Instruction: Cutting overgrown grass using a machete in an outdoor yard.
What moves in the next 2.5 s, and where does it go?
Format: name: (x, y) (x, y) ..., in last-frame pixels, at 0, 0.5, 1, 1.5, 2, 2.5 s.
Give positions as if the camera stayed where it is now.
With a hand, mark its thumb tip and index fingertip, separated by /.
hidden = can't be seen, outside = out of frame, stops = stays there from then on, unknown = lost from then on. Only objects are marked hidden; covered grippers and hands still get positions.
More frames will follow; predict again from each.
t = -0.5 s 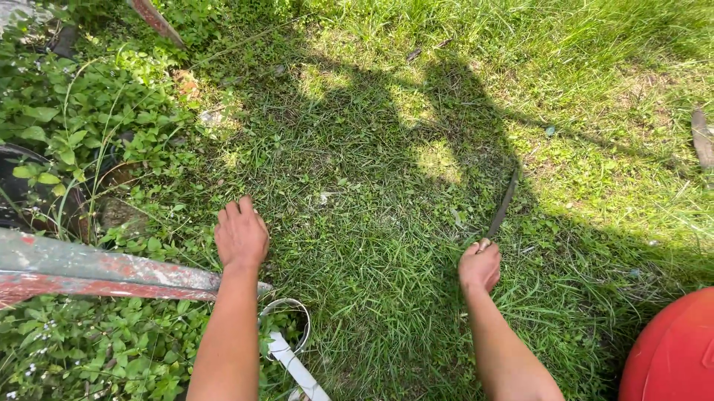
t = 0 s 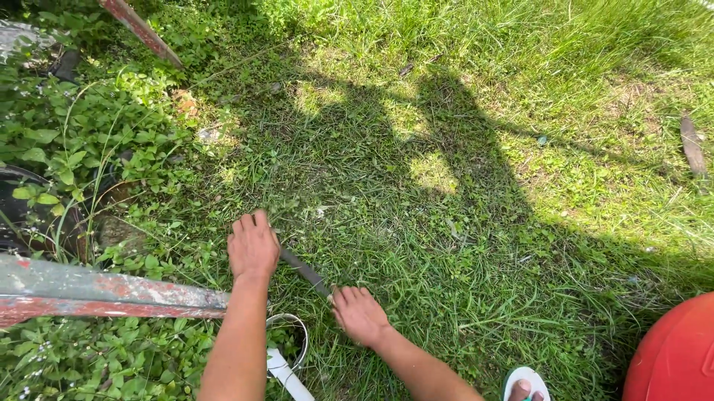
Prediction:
curved dark-bladed machete: (301, 267) (485, 203) (446, 211) (338, 257) (356, 242) (411, 206)
left hand: (268, 226)/(262, 224) (299, 257)/(296, 250) (318, 253)/(313, 247) (305, 247)/(294, 246) (318, 246)/(309, 246) (349, 232)/(345, 220)
right hand: (336, 306)/(337, 288) (466, 248)/(481, 241) (427, 263)/(441, 249) (370, 311)/(367, 287) (409, 286)/(403, 266) (400, 253)/(412, 255)

